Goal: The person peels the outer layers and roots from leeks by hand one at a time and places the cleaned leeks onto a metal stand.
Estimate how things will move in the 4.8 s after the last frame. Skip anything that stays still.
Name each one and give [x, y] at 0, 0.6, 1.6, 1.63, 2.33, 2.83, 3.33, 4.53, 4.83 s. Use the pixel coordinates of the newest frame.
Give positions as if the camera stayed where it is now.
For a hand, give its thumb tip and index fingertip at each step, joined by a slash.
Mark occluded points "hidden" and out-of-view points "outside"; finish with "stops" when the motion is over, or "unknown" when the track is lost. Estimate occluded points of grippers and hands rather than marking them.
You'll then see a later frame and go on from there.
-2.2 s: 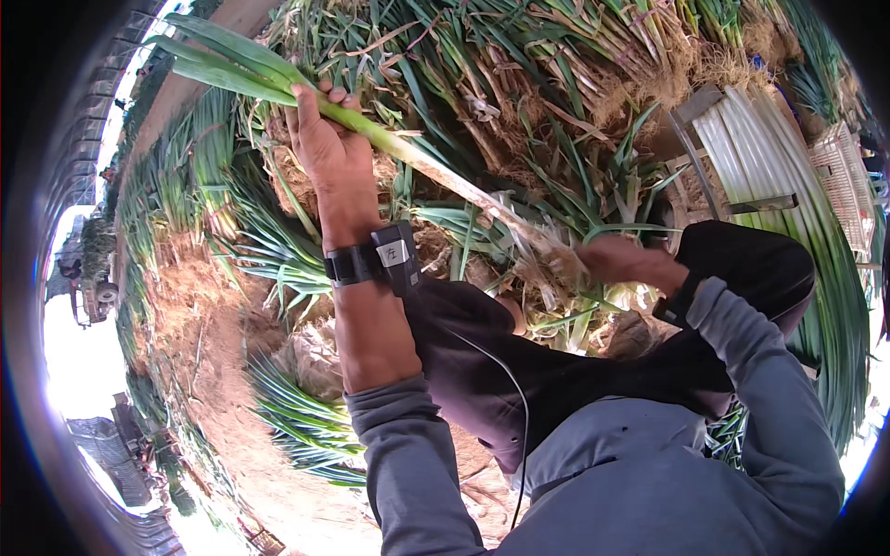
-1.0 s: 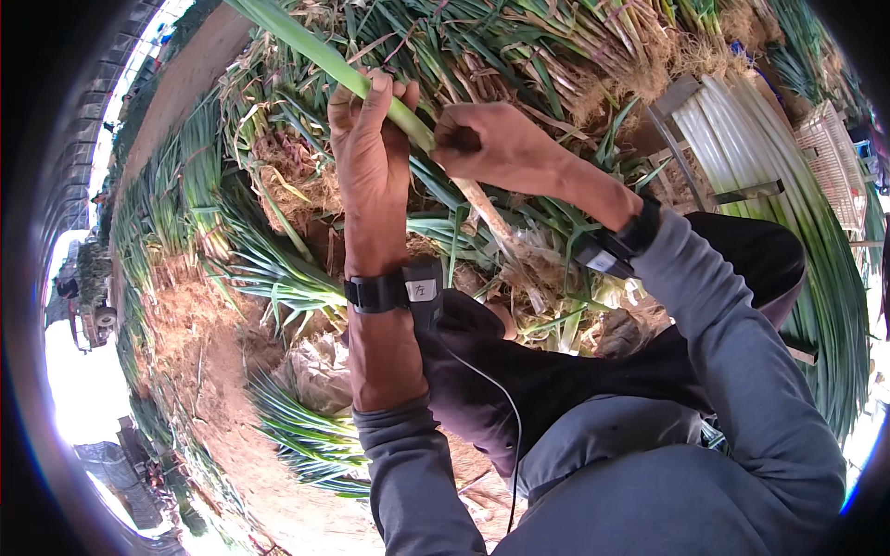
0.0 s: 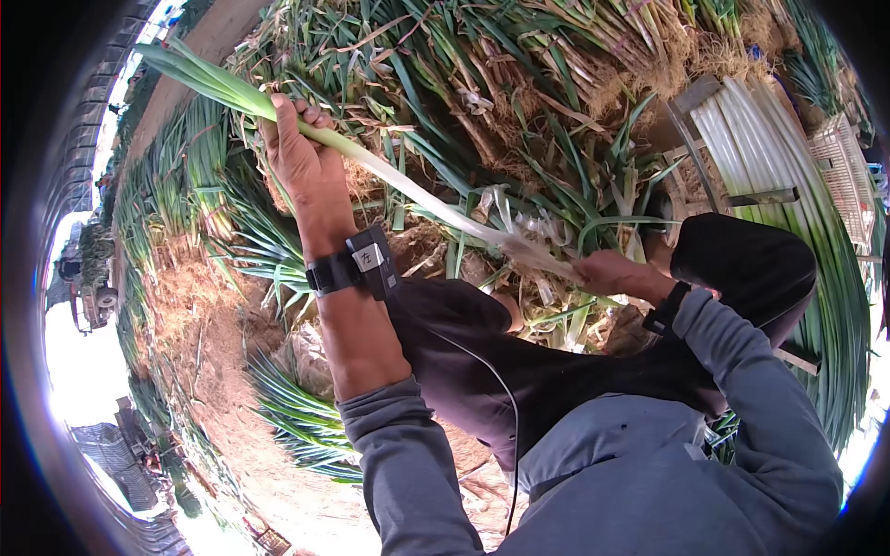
leek: [359, 154] [362, 185] [361, 120] [361, 117] [725, 145] [811, 189] [802, 183] hidden hidden
leek: hidden hidden hidden hidden hidden hidden hidden [447, 97] [467, 115]
left hand: [273, 103]/[281, 101] [265, 161]/[273, 157] [261, 149]/[274, 135] [266, 146]/[274, 129] [528, 104]/[531, 102] [554, 109]/[555, 110] [576, 125]/[574, 126] [315, 141]/[336, 124] [320, 128]/[338, 109]
right hand: [581, 283]/[580, 274] [531, 243]/[516, 238] [512, 182]/[504, 168] [499, 167]/[490, 162] unknown

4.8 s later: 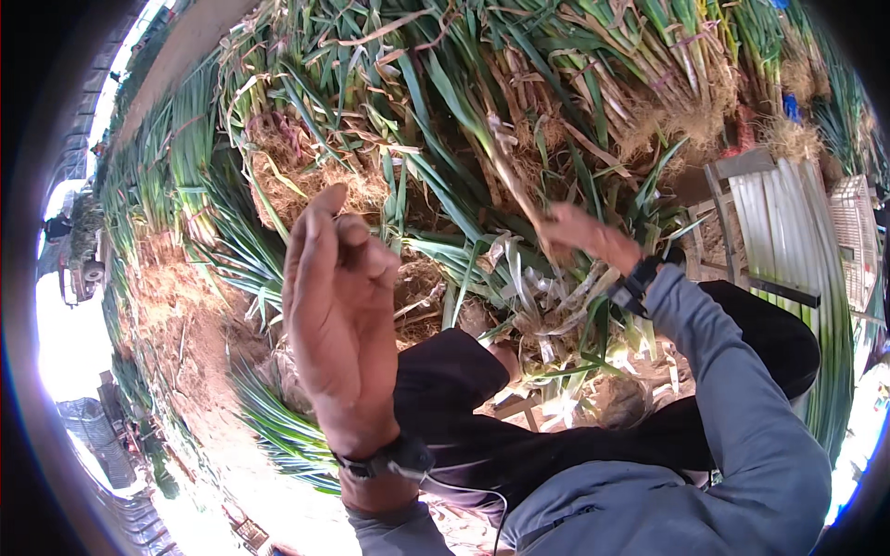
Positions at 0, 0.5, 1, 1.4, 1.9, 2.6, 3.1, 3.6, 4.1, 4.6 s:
leek: [489, 146] [531, 193] [470, 226] [447, 224] [398, 240] [456, 262] [408, 232] [427, 218] [462, 217] [472, 263]
left hand: [307, 227]/[332, 190] [326, 184]/[338, 166] [359, 141]/[396, 120] [347, 168]/[352, 119] [279, 183]/[304, 142] [360, 177]/[434, 132] [289, 180]/[325, 138] [373, 183]/[375, 137] [401, 174]/[411, 126] [387, 146]/[409, 110]
right hand: [539, 230]/[544, 233] [639, 306]/[615, 231] [618, 380]/[608, 360] [555, 334]/[555, 293] [585, 319]/[589, 308] [447, 258]/[440, 218] [590, 286]/[601, 288] [442, 271]/[458, 250] [481, 250]/[467, 196] [461, 275]/[465, 239]

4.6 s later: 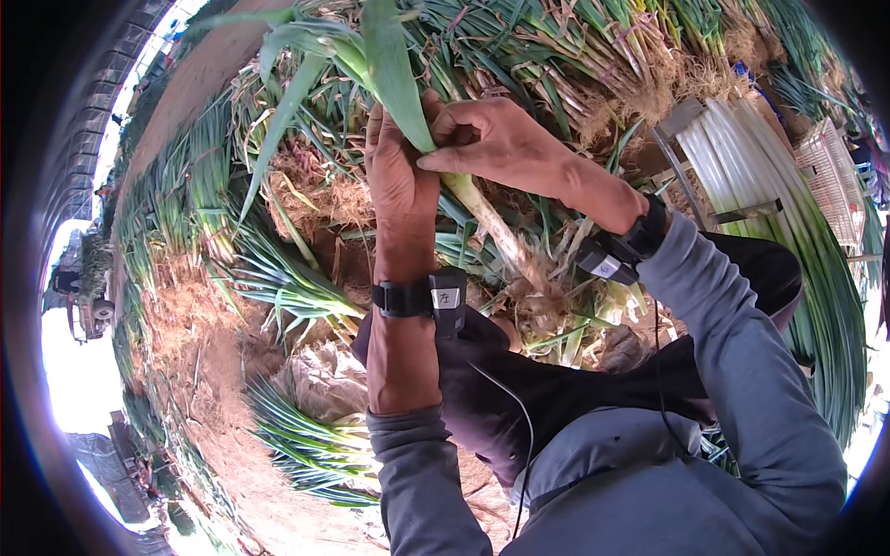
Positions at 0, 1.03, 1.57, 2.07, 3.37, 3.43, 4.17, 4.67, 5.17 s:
leek: [445, 170] [392, 175] [399, 170] [403, 177] [367, 194] [366, 196] [367, 210] [352, 196] [374, 218]
left hand: [389, 104]/[402, 87] [311, 126]/[317, 120] [308, 132]/[339, 96] [306, 133]/[346, 95] [268, 145]/[288, 97] [261, 148]/[283, 99] [236, 176]/[264, 144] [266, 191]/[286, 185] [297, 191]/[305, 193]
right hand: [435, 164]/[438, 150] [576, 247]/[578, 235] [407, 171]/[407, 165] [415, 167]/[416, 152] [486, 241]/[482, 235] [514, 254]/[510, 249] [580, 258]/[577, 245] [493, 226]/[479, 221] [575, 312]/[580, 305]

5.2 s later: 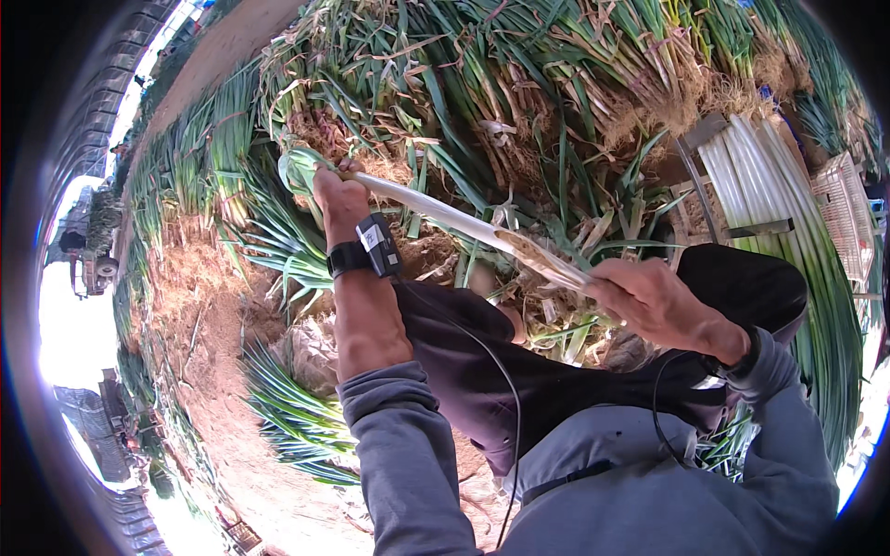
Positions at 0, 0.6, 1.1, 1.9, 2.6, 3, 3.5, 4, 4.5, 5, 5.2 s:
leek: [396, 193] [377, 145] [412, 127] [453, 109] [395, 134] [380, 159] [376, 167] [372, 170] [379, 157] [361, 182] [367, 170]
white strip of leek peel: hidden hidden hidden [462, 116] [574, 194] [704, 130] hidden hidden hidden hidden hidden
left hand: [323, 158]/[331, 160] [310, 138]/[319, 132] [342, 87]/[363, 79] [422, 67]/[425, 59] [339, 83]/[342, 86] [313, 146]/[313, 142] [313, 156]/[309, 145] [251, 153]/[268, 137] [254, 148]/[276, 124] [243, 158]/[260, 120] [249, 148]/[268, 111]
right hand: [591, 295]/[596, 290] [638, 186]/[630, 177] [470, 118]/[463, 101] [475, 119]/[473, 105] [637, 168]/[624, 152] [830, 119]/[823, 105] [529, 199]/[524, 162] [598, 175]/[594, 163] [540, 215]/[531, 193] [547, 195]/[547, 209] [596, 201]/[598, 174]

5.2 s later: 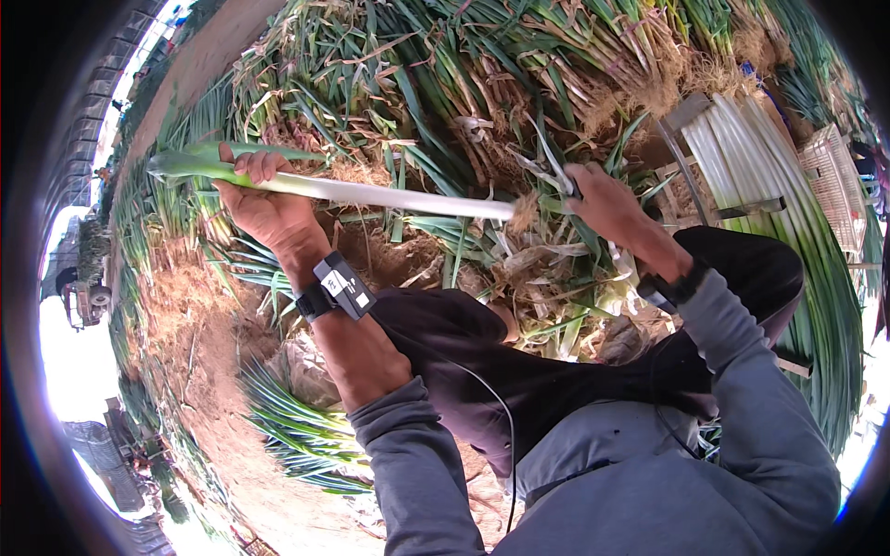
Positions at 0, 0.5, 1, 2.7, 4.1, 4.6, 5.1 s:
leek: [331, 190] [332, 192] [338, 170] hidden [817, 213] [794, 168] hidden
left hand: [211, 183]/[226, 143] [243, 193]/[256, 190] [253, 189]/[266, 180] [546, 115]/[534, 103] [764, 145]/[764, 137] [728, 142]/[723, 135] [388, 109]/[402, 103]
right hand: [571, 195]/[571, 167] [561, 233]/[553, 226] [847, 186]/[836, 205] unknown

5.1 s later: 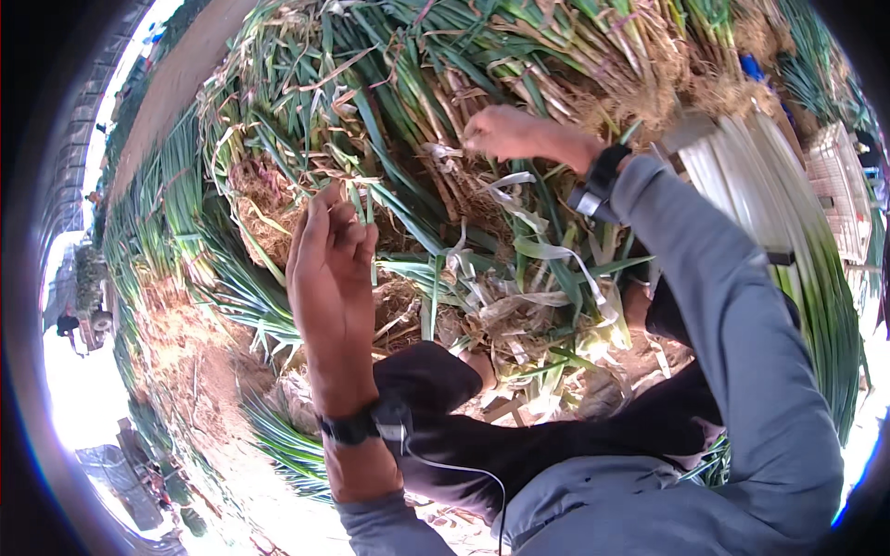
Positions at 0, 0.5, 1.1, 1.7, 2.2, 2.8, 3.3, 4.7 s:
leek: hidden [430, 110] [432, 151] [418, 171] [379, 209] [249, 292] [332, 278] [389, 224]
thin leek: hidden hidden hidden hidden hidden [495, 163] hidden [494, 234]
left hand: [312, 210]/[331, 190] [262, 277]/[279, 255] [283, 259]/[297, 234] [311, 193]/[322, 185] [310, 156]/[344, 138] [172, 301]/[173, 253] [248, 251]/[268, 207] [368, 190]/[336, 162]
right hand: [466, 147]/[472, 143] [447, 163]/[459, 153] [484, 247]/[491, 247] [523, 257]/[548, 266] [548, 350]/[543, 331] [589, 273]/[591, 262] [322, 273]/[323, 244] [403, 269]/[403, 229]

